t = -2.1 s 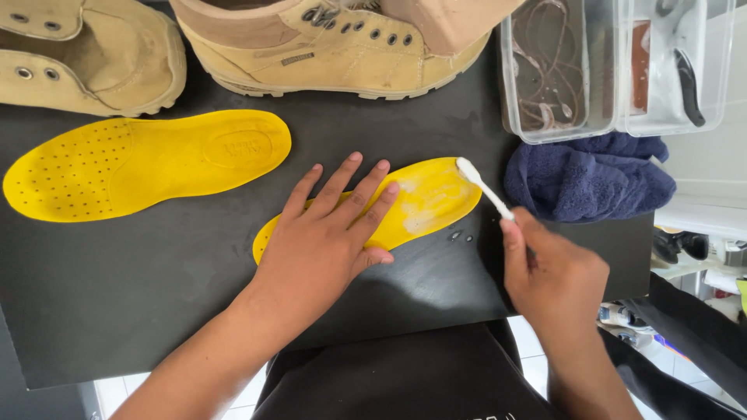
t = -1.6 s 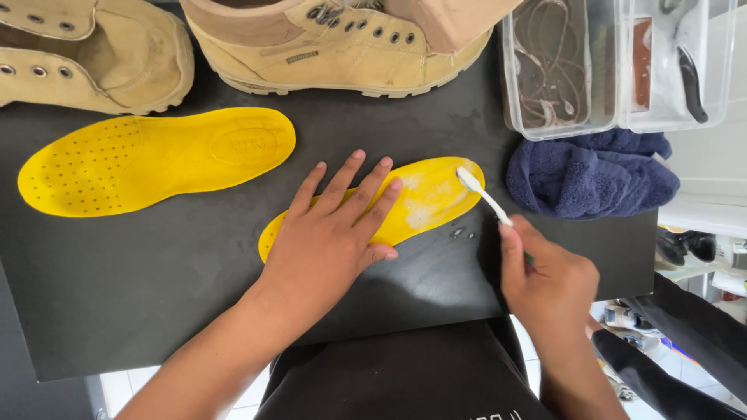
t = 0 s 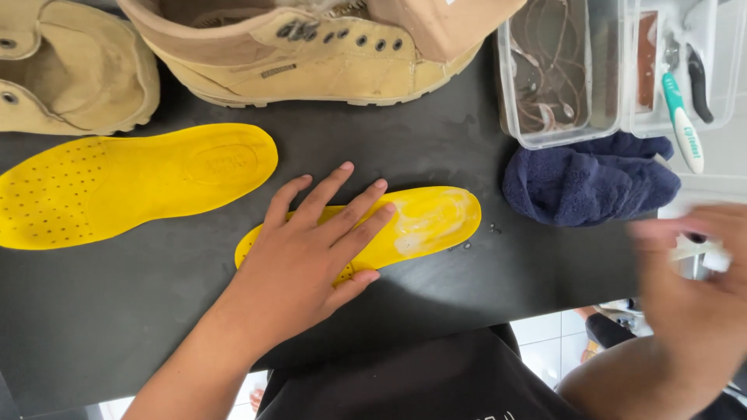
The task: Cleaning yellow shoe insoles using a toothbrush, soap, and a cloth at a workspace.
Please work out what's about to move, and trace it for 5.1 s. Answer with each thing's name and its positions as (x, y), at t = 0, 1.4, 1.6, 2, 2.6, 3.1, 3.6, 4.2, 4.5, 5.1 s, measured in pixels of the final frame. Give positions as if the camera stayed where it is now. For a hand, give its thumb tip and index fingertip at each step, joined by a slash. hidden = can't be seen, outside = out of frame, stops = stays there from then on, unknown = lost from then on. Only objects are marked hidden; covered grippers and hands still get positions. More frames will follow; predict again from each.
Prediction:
yellow shoe insole: (373, 236) (373, 236) (373, 236) (373, 236) (373, 236) (365, 252) (364, 250) (355, 298) (266, 328) (326, 243)
navy blue cloth: (588, 180) (475, 212) (489, 209) (503, 235) (491, 255) (512, 252) (530, 254) (489, 247) (432, 215) (498, 221)
left hand: (375, 270)/(388, 211) (379, 280)/(377, 186) (378, 280)/(377, 186) (381, 273)/(378, 184) (384, 267)/(381, 185) (368, 223)/(351, 178) (320, 232)/(400, 210) (329, 321)/(368, 255) (257, 375)/(242, 277) (320, 285)/(284, 190)
right hand: (583, 226)/(624, 203) (401, 256)/(396, 223) (425, 220)/(419, 193) (437, 262)/(438, 245) (428, 278)/(420, 264) (533, 247)/(516, 242) (564, 246)/(556, 275) (469, 273)/(464, 207) (379, 250)/(375, 188) (438, 288)/(430, 229)

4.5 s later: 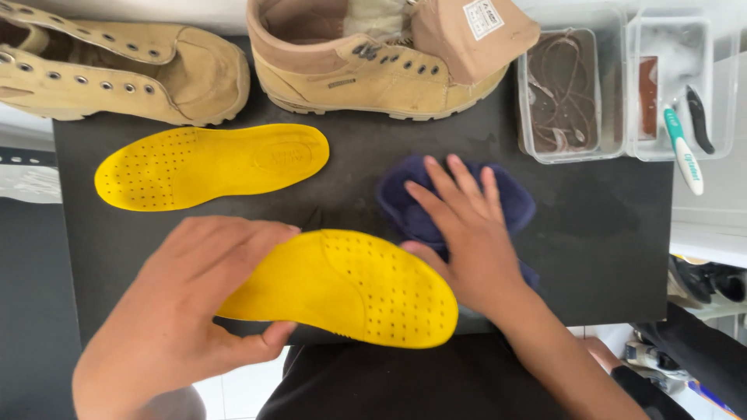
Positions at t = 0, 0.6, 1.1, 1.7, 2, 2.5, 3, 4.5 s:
yellow shoe insole: (313, 280) (371, 217) (379, 219) (390, 236) stops
white and teal toothbrush: (678, 138) (678, 138) (678, 138) (678, 138) (678, 138) (678, 138) (678, 138) (631, 174)
navy blue cloth: (455, 216) (514, 228) (617, 225) (596, 227) (594, 225) (595, 192) (590, 189) (564, 183)
left hand: (298, 322)/(300, 236) (357, 255)/(339, 173) (366, 257)/(364, 188) (394, 269)/(399, 200) (390, 273)/(400, 202) (391, 271)/(399, 202) (388, 273)/(396, 205) (390, 270)/(393, 202)
right hand: (406, 244)/(407, 189) (456, 285)/(452, 231) (574, 250)/(602, 221) (593, 225)/(651, 216) (604, 300)/(669, 223) (554, 204)/(603, 197) (551, 192)/(602, 190) (648, 178)/(646, 169)

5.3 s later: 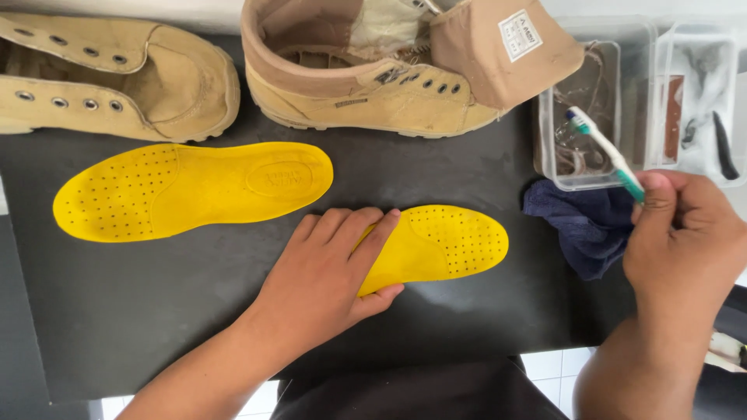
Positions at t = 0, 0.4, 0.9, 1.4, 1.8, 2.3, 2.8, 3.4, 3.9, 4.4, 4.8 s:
yellow shoe insole: (394, 253) (391, 249) (394, 241) (405, 236) stops
white and teal toothbrush: (630, 182) (637, 191) (640, 207) (464, 277) (450, 286) (481, 279) (480, 283) (496, 262) (483, 252) (488, 240) (503, 252)
left hand: (399, 286)/(393, 216) (399, 282)/(388, 211) (382, 284)/(385, 219) (407, 275)/(388, 214) (411, 276)/(391, 215) (398, 263)/(403, 211) (398, 263)/(404, 209) (400, 264)/(404, 209) (401, 261)/(398, 203) (400, 263)/(393, 201) (401, 261)/(392, 200)
right hand: (658, 174)/(642, 183) (665, 186)/(647, 189) (666, 205)/(630, 204) (488, 285)/(479, 282) (478, 290)/(466, 280) (498, 288)/(488, 275) (494, 291)/(491, 286) (494, 284)/(495, 273) (484, 271)/(488, 252) (487, 255)/(490, 244) (516, 256)/(511, 258)

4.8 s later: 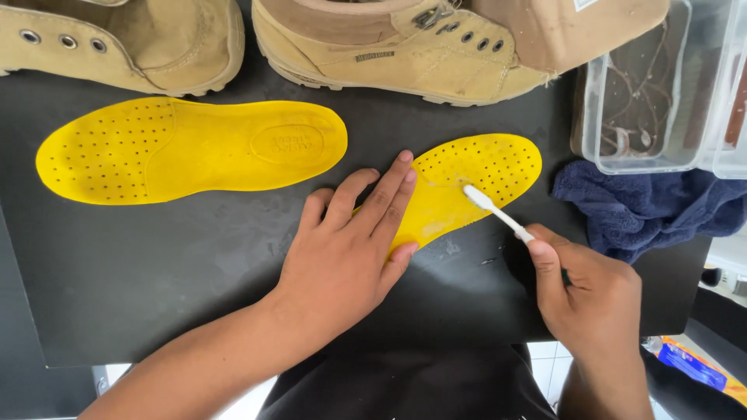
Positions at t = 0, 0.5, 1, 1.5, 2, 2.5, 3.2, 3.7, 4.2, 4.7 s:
white and teal toothbrush: (524, 236) (497, 264) (502, 251) (511, 257) (529, 249) (505, 244) (472, 221) (484, 198) (495, 207) (488, 264)
right hand: (539, 242)/(531, 243) (518, 270)/(513, 265) (521, 255)/(519, 253) (520, 265)/(521, 269) (538, 256)/(542, 265) (519, 250)/(529, 258) (483, 222)/(499, 235) (489, 206)/(503, 221) (507, 215)/(521, 232) (506, 268)/(514, 275)

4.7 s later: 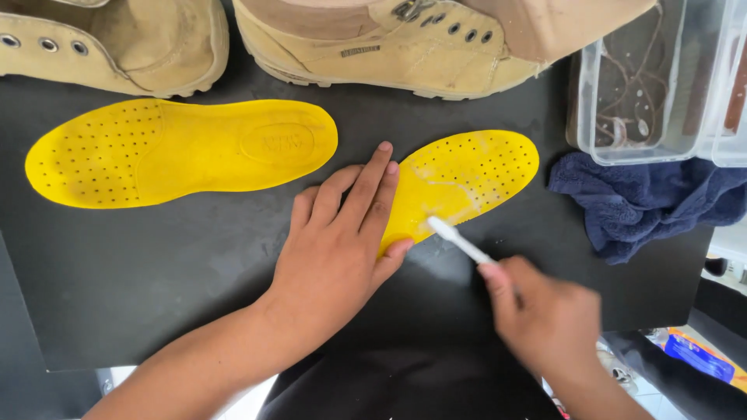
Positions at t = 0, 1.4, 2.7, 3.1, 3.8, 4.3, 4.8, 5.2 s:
white and teal toothbrush: (486, 261) (507, 191) (462, 211) (481, 245) (459, 266) (513, 244) (480, 223) (496, 190)
right hand: (503, 264)/(512, 271) (506, 198)/(521, 226) (475, 217)/(485, 218) (491, 248)/(506, 265) (472, 269)/(489, 286) (511, 257)/(520, 273) (489, 230)/(506, 248) (489, 207)/(502, 226)

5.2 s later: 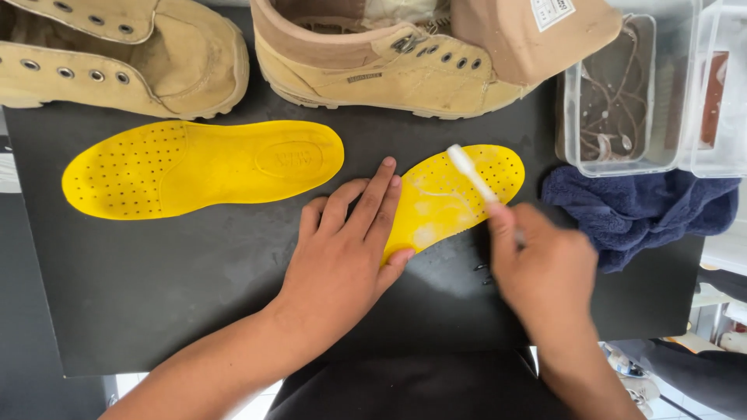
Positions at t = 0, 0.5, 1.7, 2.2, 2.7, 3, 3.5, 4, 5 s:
yellow shoe insole: (412, 220) (412, 220) (412, 220) (412, 220) (412, 220) (412, 220) (412, 220) (420, 239) (416, 252)
white and teal toothbrush: (493, 201) (539, 221) (465, 263) (458, 241) (469, 228) (501, 233) outside outside outside
left hand: (408, 250)/(393, 182) (408, 249)/(393, 182) (407, 248)/(393, 182) (407, 248)/(394, 183) (407, 250)/(392, 183) (408, 248)/(392, 182) (409, 261)/(406, 191) (417, 276)/(419, 228) (406, 319)/(420, 234)
right hand: (486, 217)/(499, 235) (541, 235)/(554, 265) (473, 261)/(499, 282) (467, 242)/(498, 265) (481, 227)/(503, 249) (512, 240)/(524, 254) outside outside (577, 230)/(697, 191)

